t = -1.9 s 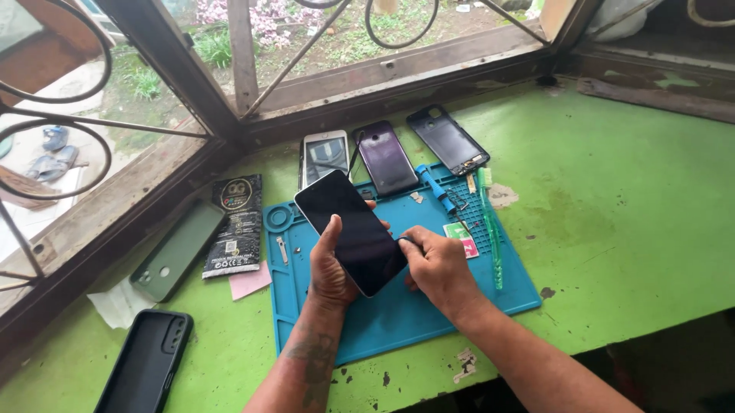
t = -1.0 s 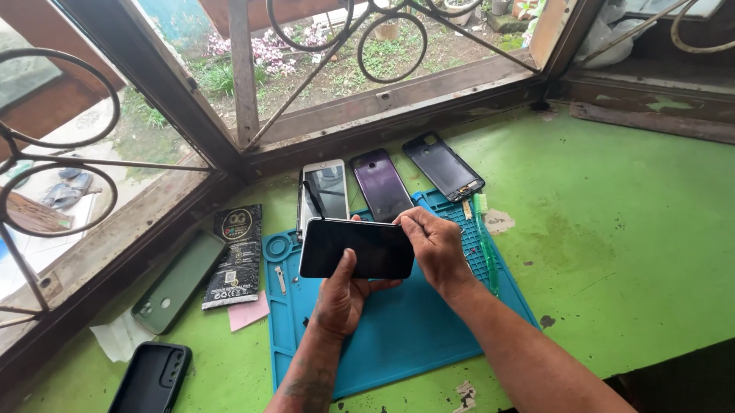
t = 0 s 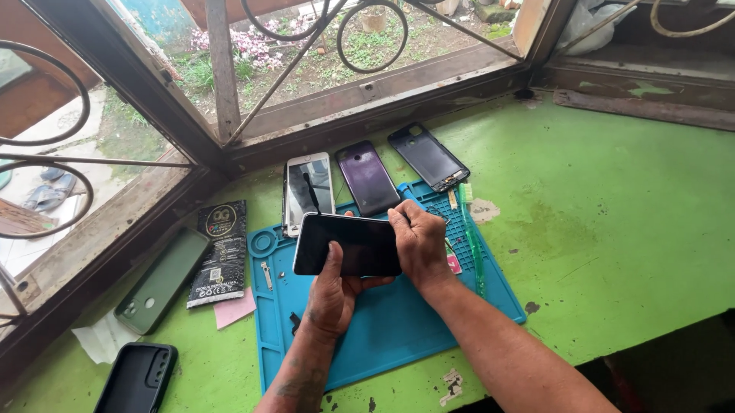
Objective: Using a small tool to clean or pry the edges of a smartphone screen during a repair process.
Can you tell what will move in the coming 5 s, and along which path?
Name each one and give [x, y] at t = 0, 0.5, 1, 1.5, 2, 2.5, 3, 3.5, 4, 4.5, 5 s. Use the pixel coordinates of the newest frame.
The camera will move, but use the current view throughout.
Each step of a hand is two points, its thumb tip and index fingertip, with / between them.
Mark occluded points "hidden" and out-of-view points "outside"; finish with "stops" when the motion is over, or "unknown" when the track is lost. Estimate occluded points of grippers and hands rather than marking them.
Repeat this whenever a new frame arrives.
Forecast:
small blue pry pick: [403, 217] [404, 214] [400, 229] [402, 234] [405, 214] [395, 228] [395, 224] [396, 216] [401, 214] [395, 212] [407, 205]
left hand: [325, 234]/[367, 230] [327, 235]/[374, 233] [328, 239]/[336, 217] [343, 245]/[338, 219] [376, 271]/[362, 224] [313, 241]/[326, 210] [290, 243]/[329, 213] [323, 266]/[323, 216] [314, 253]/[359, 254] [315, 242]/[351, 231] [310, 242]/[342, 229]
right hand: [394, 209]/[391, 227] [396, 211]/[393, 229] [387, 226]/[383, 233] [392, 234]/[379, 228] [398, 214]/[391, 204] [386, 231]/[383, 229] [389, 227]/[387, 233] [393, 217]/[386, 217] [401, 213]/[397, 216] [399, 210]/[394, 216] [414, 203]/[406, 211]

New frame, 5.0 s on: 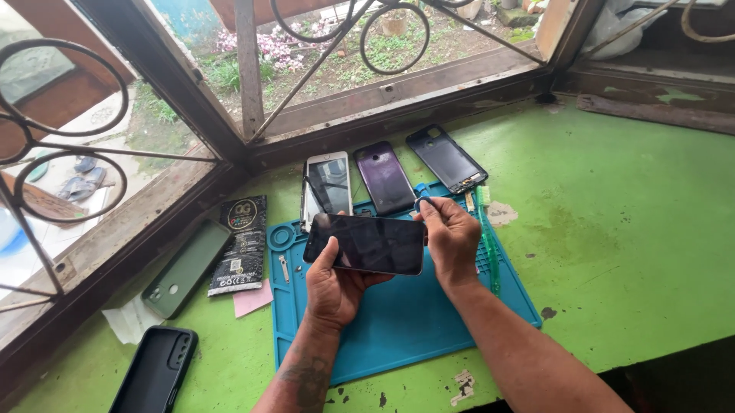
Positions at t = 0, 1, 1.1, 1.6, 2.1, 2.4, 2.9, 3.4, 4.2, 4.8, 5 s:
black-screen smartphone with silver edge: [364, 244] [355, 238] [352, 236] [374, 233] [390, 253] [382, 283] stops
small blue pry pick: [421, 204] [412, 224] [414, 217] [419, 214] [422, 212] [404, 230] [411, 219] [413, 212] stops
left hand: [324, 237]/[356, 226] [281, 236]/[337, 220] [280, 237]/[334, 217] [282, 248]/[359, 216] [292, 242]/[365, 229] [327, 242]/[395, 240] [345, 246]/[412, 244] [356, 250]/[403, 238] stops
right hand: [428, 203]/[420, 210] [419, 221]/[411, 229] [422, 213]/[411, 220] [426, 206]/[420, 213] [425, 203]/[422, 208] [406, 222]/[403, 228] [420, 212]/[414, 211] [421, 206]/[418, 211] [425, 200]/[423, 203] stops

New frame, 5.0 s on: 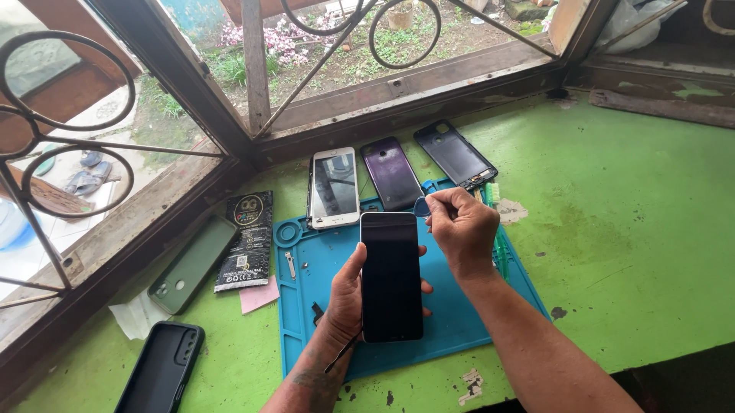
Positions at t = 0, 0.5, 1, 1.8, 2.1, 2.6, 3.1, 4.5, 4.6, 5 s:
small blue pry pick: [421, 206] [412, 207] [417, 206] [413, 210] [414, 213] [414, 216] [415, 213] [410, 234] stops
left hand: [361, 243]/[416, 239] [363, 233]/[413, 239] [360, 236]/[418, 235] [360, 238]/[415, 233] [359, 239]/[413, 231] [358, 238]/[415, 232] [351, 235]/[418, 235] [339, 231]/[410, 239] [343, 233]/[409, 242] [349, 229]/[406, 238]
right hand: [429, 197]/[428, 200] [417, 208]/[415, 208] [428, 205]/[425, 203] [418, 213]/[415, 200] [416, 219]/[414, 209] [420, 212]/[414, 221] [420, 210]/[419, 225] [415, 226]/[415, 243] [414, 225]/[414, 240] [416, 229]/[418, 248]

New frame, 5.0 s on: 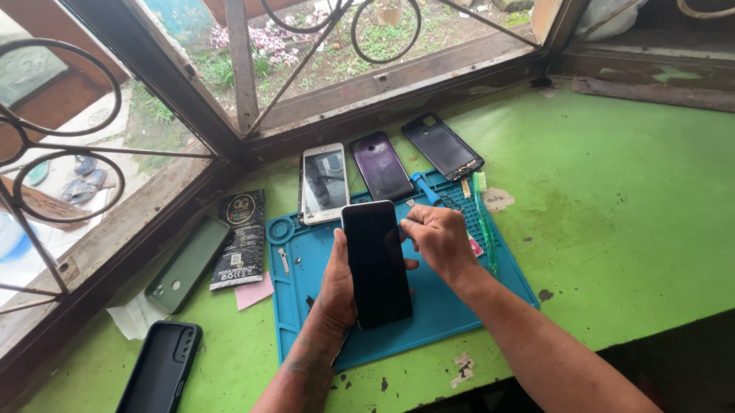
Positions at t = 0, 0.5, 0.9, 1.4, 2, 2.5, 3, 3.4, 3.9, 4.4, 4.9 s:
small blue pry pick: [402, 231] [402, 231] [402, 233] [400, 232] [411, 205] [403, 212] [403, 213] [405, 213] [405, 214] [401, 223] [394, 233]
left hand: [338, 222]/[394, 228] [343, 222]/[391, 230] [337, 222]/[386, 234] [332, 221]/[389, 232] [342, 228]/[403, 233] [334, 225]/[389, 225] [334, 225]/[389, 224] [335, 224]/[389, 225] [334, 225]/[390, 225] [343, 228]/[387, 227] [336, 224]/[366, 230]
right hand: [406, 220]/[408, 239] [409, 221]/[407, 239] [405, 225]/[403, 238] [404, 223]/[405, 236] [415, 198]/[418, 219] [402, 202]/[408, 224] [402, 203]/[405, 222] [405, 201]/[409, 222] [405, 201]/[409, 222] [400, 209]/[408, 228] [398, 221]/[406, 239]

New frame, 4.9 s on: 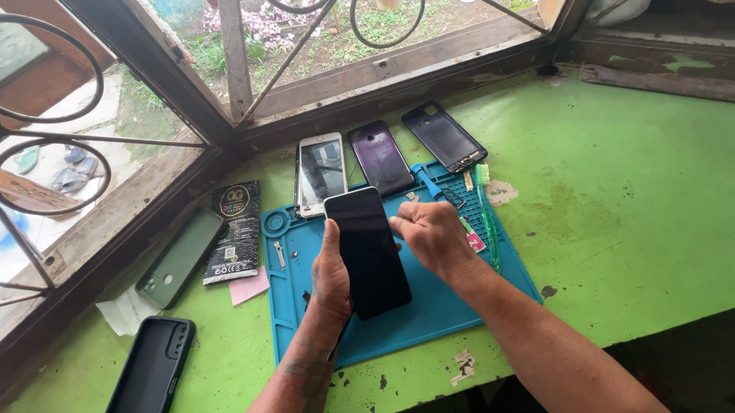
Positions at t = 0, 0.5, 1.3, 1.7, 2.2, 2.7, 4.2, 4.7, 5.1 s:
black-screen smartphone with silver edge: [367, 252] [359, 249] [352, 247] [349, 247] [350, 248] [341, 241] [344, 238] stops
small blue pry pick: [393, 226] [387, 235] [384, 245] [384, 251] [385, 255] [378, 245] [385, 248] [390, 256] [388, 257]
left hand: [332, 218]/[363, 223] [316, 220]/[349, 215] [324, 220]/[359, 211] [319, 218]/[353, 209] [322, 217]/[354, 211] [312, 215]/[345, 205] [316, 216]/[355, 210] [323, 214]/[368, 214] [301, 215]/[360, 213]
right hand: [397, 213]/[404, 232] [390, 224]/[401, 241] [386, 235]/[399, 253] [385, 240]/[400, 259] [385, 246]/[398, 262] [382, 239]/[395, 255] [389, 246]/[399, 262] [391, 259]/[402, 272] [388, 256]/[397, 268]

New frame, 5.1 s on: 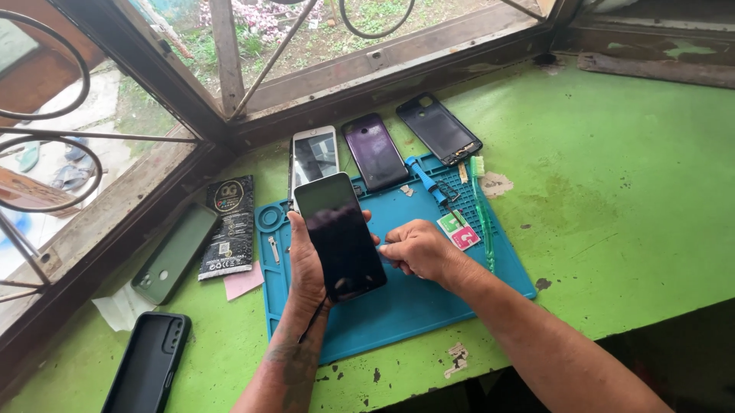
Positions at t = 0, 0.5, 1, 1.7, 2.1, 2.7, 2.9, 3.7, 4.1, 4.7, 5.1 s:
black-screen smartphone with silver edge: [340, 236] [341, 232] [360, 247] [369, 252] [370, 227] [360, 211] [354, 216] [363, 210] [370, 215] stops
small blue pry pick: [382, 251] [382, 244] [400, 191] [379, 172] [411, 165] [414, 172] [404, 180] [401, 181] [400, 193] [410, 204] [409, 205]
left hand: [293, 210]/[352, 208] [293, 206]/[354, 200] [328, 202]/[384, 217] [357, 226]/[385, 203] [286, 209]/[362, 196] [304, 208]/[333, 200] [301, 210]/[307, 207] [364, 187]/[316, 191] [363, 192]/[341, 192] [369, 194]/[346, 194] [370, 194]/[347, 194]
right hand: [383, 250]/[392, 263] [387, 240]/[395, 255] [405, 183]/[406, 206] [384, 163]/[376, 174] [412, 158]/[398, 161] [427, 167]/[412, 171] [412, 173]/[399, 181] [410, 175]/[396, 186] [402, 184]/[396, 199] [413, 196]/[414, 216] [410, 199]/[413, 220]

